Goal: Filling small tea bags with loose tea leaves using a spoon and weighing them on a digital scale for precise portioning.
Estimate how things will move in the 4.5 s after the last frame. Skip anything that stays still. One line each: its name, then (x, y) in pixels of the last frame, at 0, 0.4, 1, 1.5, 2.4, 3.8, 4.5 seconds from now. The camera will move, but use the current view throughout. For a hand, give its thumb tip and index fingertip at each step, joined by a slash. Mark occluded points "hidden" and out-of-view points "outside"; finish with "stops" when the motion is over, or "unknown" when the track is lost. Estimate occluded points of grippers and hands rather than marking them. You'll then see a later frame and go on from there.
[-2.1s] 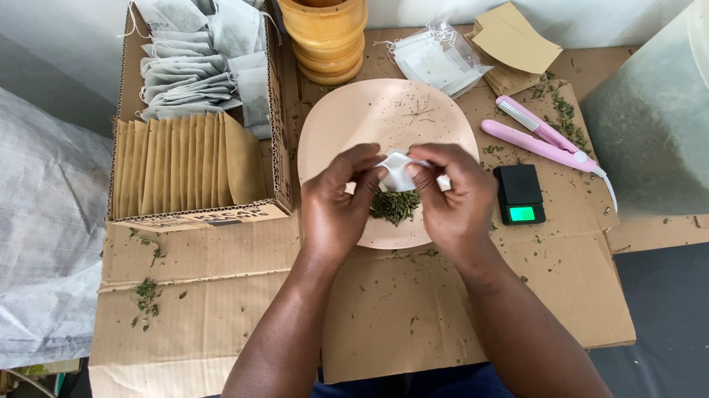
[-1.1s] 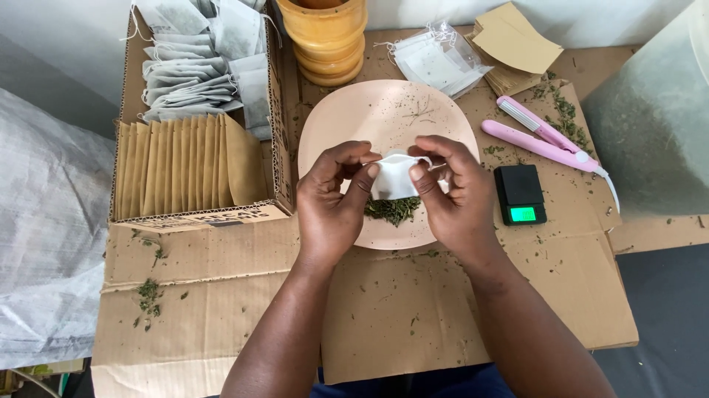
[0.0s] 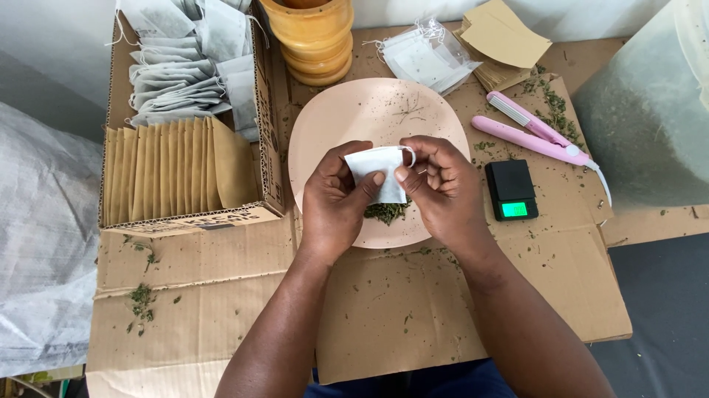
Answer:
left hand: (383, 179)/(368, 147) (393, 180)/(377, 144) (392, 181)/(372, 140) (399, 185)/(378, 143) (373, 169)/(378, 169) stops
right hand: (399, 171)/(405, 145) (410, 163)/(417, 140) (405, 163)/(420, 136) (408, 164)/(430, 134) (403, 166)/(421, 137) (530, 173)/(519, 168) (547, 182)/(519, 181)

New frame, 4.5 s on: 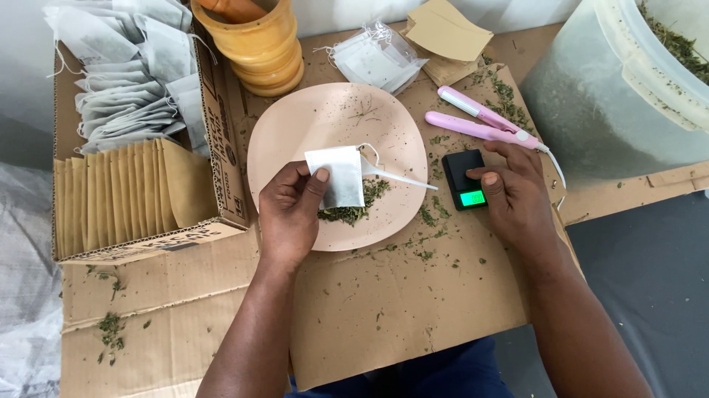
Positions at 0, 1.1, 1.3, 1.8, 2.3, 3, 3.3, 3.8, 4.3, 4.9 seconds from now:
white drawstring tea bag: (337, 177) (336, 177) (336, 177) (337, 177) (337, 178) (337, 178) (337, 178) (337, 178) (339, 179) (352, 182)
left hand: (325, 173)/(331, 171) (326, 173)/(332, 170) (325, 173)/(331, 171) (326, 173)/(331, 170) (327, 174)/(332, 171) (325, 173)/(331, 172) (326, 173)/(332, 172) (326, 173)/(332, 172) (328, 173)/(334, 172) (341, 179)/(346, 175)
right hand: (491, 169)/(469, 170) (493, 164)/(469, 169) (493, 162)/(469, 168) (492, 163)/(469, 168) (492, 164)/(469, 169) (495, 174)/(492, 152) (496, 181)/(490, 152) (496, 186)/(488, 158) (500, 170)/(494, 148) (381, 189)/(379, 180)

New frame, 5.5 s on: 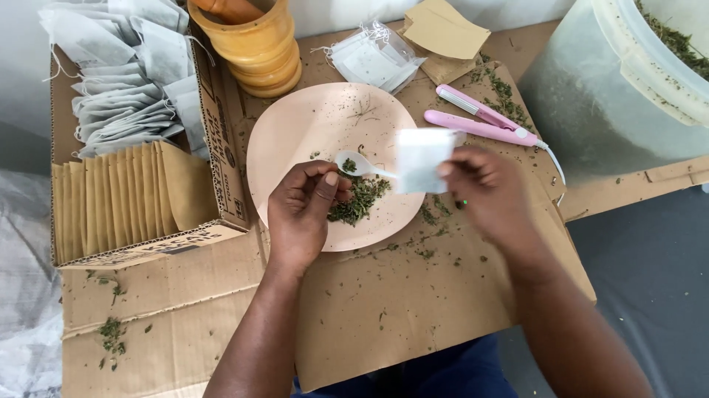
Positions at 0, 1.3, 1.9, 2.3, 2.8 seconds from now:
white drawstring tea bag: (424, 160) (464, 157) stops
right hand: (440, 167)/(438, 166) (493, 147)/(489, 141) (532, 144)/(523, 142) (516, 139)/(522, 129) (529, 144)/(531, 134)

